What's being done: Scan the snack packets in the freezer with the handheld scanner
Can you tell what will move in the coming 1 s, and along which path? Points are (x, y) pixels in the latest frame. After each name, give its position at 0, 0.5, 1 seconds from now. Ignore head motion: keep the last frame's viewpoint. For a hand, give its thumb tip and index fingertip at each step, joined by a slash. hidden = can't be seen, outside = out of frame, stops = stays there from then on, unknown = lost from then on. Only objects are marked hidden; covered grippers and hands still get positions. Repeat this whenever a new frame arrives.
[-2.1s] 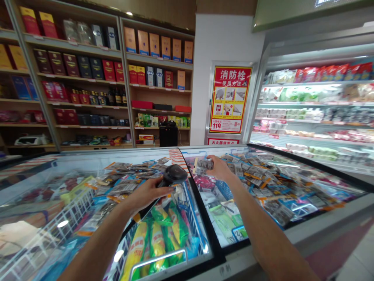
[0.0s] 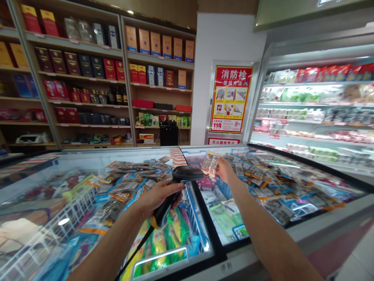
black and yellow handheld barcode scanner: (178, 183) (181, 171) (188, 183)
left hand: (184, 185)/(183, 196) (188, 169)/(185, 177) (194, 186)/(189, 193)

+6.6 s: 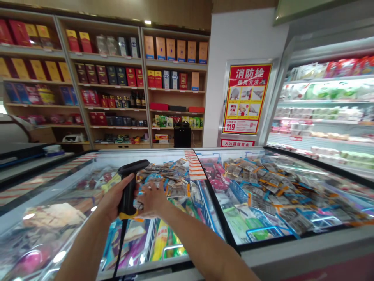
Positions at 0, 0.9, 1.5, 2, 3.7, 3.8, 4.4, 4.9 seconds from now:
black and yellow handheld barcode scanner: (130, 180) (181, 172) (195, 179) (196, 176) (178, 170) (176, 170) (166, 169) (163, 169)
orange-edged snack packet: (176, 190) (202, 186) (220, 170) (219, 169) (258, 167) hidden hidden hidden
left hand: (135, 177)/(138, 184) (187, 170)/(185, 178) (201, 181)/(198, 190) (203, 176)/(199, 184) (186, 169)/(183, 175) unknown
right hand: (132, 214)/(137, 197) (208, 184)/(214, 185) (227, 167)/(228, 167) (225, 169)/(227, 170) (266, 163)/(265, 162) (267, 162)/(267, 162) (253, 167)/(254, 168) (189, 176)/(191, 177)

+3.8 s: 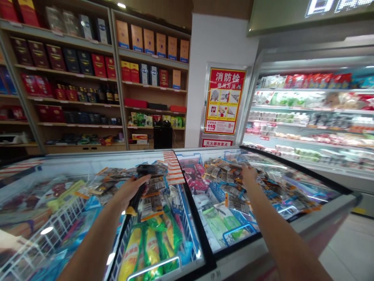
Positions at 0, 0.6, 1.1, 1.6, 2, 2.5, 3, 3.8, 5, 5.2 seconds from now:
black and yellow handheld barcode scanner: (147, 178) (134, 177) (130, 178) (143, 178) (164, 182) (161, 180) (163, 178) (149, 183) (143, 198) (155, 198)
blue-edged snack packet: hidden hidden hidden (179, 170) (191, 168) (196, 168) (200, 167) (229, 173) hidden hidden
orange-edged snack packet: hidden hidden hidden hidden hidden hidden hidden hidden (185, 186) (195, 177)
right hand: (242, 162)/(241, 161) (230, 168)/(230, 169) (164, 182)/(167, 183) (185, 173)/(186, 173) (197, 173)/(199, 173) (204, 170)/(205, 171) (208, 168)/(210, 170) (230, 171)/(232, 167) (192, 182)/(193, 178) (202, 178)/(203, 176)

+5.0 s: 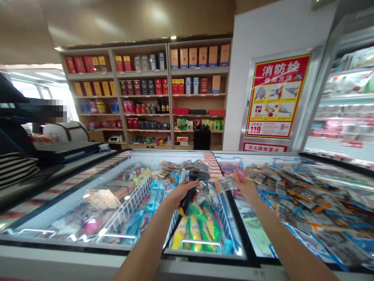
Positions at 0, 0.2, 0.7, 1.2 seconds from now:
black and yellow handheld barcode scanner: (193, 183) (202, 185) (213, 181) (210, 176)
orange-edged snack packet: (227, 183) (237, 177) (240, 175) (245, 173)
left hand: (199, 181)/(197, 188) (208, 184)/(206, 192) (219, 180)/(216, 188) (215, 177)/(213, 184)
right hand: (233, 181)/(235, 178) (244, 179)/(246, 177) (248, 176)/(249, 175) (253, 175)/(255, 175)

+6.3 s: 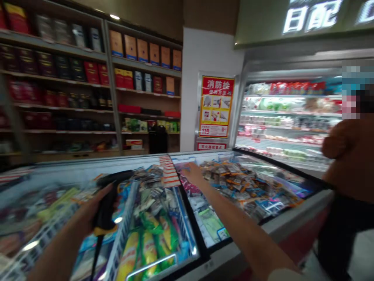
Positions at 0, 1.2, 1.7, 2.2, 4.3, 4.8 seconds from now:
black and yellow handheld barcode scanner: (110, 192) (108, 200) (105, 198) (123, 203) (162, 193) (167, 190)
left hand: (111, 189)/(116, 193) (113, 192)/(117, 199) (115, 192)/(117, 201) (126, 195)/(129, 204) (170, 192)/(165, 200) (171, 194)/(166, 199)
right hand: (182, 169)/(182, 167) (150, 184)/(152, 177) (156, 179)/(156, 176) (163, 197)/(166, 191) unknown

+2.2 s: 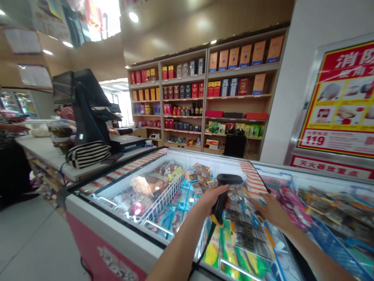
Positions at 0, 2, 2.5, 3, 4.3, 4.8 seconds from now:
black and yellow handheld barcode scanner: (224, 190) (265, 200) (273, 201) (263, 195) (252, 193) (236, 194)
clear snack packet with dark contents: (252, 199) hidden hidden hidden (331, 204) outside
left hand: (227, 185)/(227, 194) (277, 204)/(267, 210) (283, 208)/(270, 210) (270, 203)/(261, 204) (260, 200)/(252, 204) (244, 199)/(237, 205)

